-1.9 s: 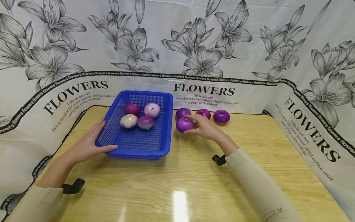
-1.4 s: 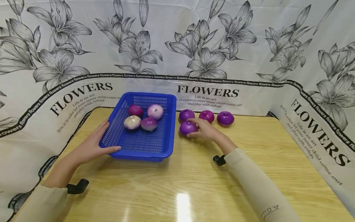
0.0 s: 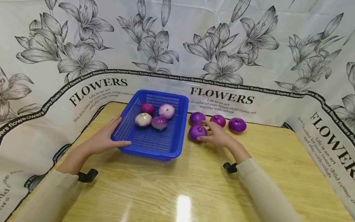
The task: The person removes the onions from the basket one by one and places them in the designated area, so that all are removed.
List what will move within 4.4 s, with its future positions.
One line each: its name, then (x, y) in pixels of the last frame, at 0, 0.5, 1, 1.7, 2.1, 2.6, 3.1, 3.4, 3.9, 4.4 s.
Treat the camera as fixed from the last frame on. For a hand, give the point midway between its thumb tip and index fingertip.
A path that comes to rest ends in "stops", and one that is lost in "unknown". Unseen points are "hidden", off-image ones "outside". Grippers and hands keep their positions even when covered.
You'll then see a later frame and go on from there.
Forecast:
flat purple onion with pale underside: (160, 123) (160, 123) (160, 123) (160, 123) (159, 123) (158, 128) (154, 128) (156, 124) (172, 121) (194, 124)
right hand: (205, 129) (198, 122) (182, 121) (164, 121) (161, 121) (160, 128) (156, 126) (158, 124) (174, 120) (196, 124)

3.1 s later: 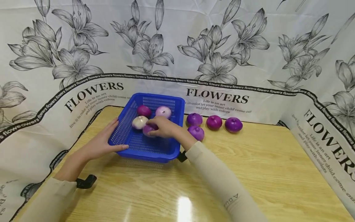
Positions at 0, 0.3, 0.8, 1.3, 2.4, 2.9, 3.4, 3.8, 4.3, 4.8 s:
flat purple onion with pale underside: (151, 130) (153, 127) (169, 122) (190, 125) (215, 137) stops
right hand: (153, 128) (155, 126) (170, 121) (192, 125) (219, 134) (218, 134) (216, 129) (194, 122) (166, 121) (150, 124)

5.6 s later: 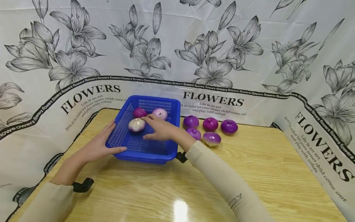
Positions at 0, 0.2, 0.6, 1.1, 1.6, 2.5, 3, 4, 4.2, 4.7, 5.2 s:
white-topped onion: (137, 125) (137, 125) (137, 125) (137, 125) (137, 125) (134, 128) (135, 120) (184, 113) (192, 114) (215, 120) (230, 133)
right hand: (148, 127) (149, 126) (149, 121) (144, 116) (142, 116) (139, 127) (139, 119) (188, 113) (197, 114) (219, 119) (234, 132)

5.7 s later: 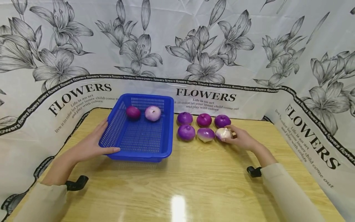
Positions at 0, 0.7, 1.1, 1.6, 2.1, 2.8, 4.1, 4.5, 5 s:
pale pink onion: (153, 113) (153, 113) (153, 113) (153, 113) (152, 114) (152, 115) (157, 118) (168, 121) (178, 126)
right hand: (228, 133) (221, 122) (190, 115) (163, 112) (153, 114) (153, 117) (160, 117) (172, 120) (182, 124)

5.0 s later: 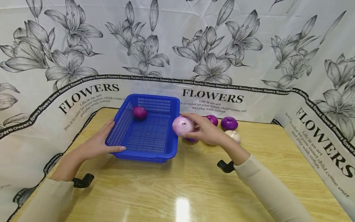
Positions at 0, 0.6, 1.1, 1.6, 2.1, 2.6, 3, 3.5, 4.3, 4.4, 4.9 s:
pale pink onion: (183, 126) (192, 142) (193, 152) stops
dark magenta onion: (140, 113) (140, 113) (140, 113) (140, 113) (140, 113) (140, 113) (140, 113) (140, 113) (137, 111) (138, 112) (136, 119)
right hand: (187, 125) (195, 140) (197, 149) (195, 150) (196, 150) (197, 148) (193, 139) (175, 122) (140, 104) (140, 107) (139, 119)

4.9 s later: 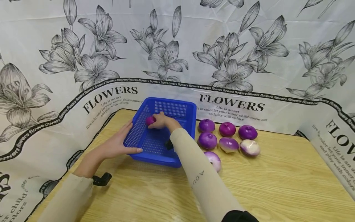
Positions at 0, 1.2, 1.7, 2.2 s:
dark magenta onion: (152, 121) (174, 125) (208, 139) (232, 160)
right hand: (156, 122) (176, 126) (211, 141) (233, 160)

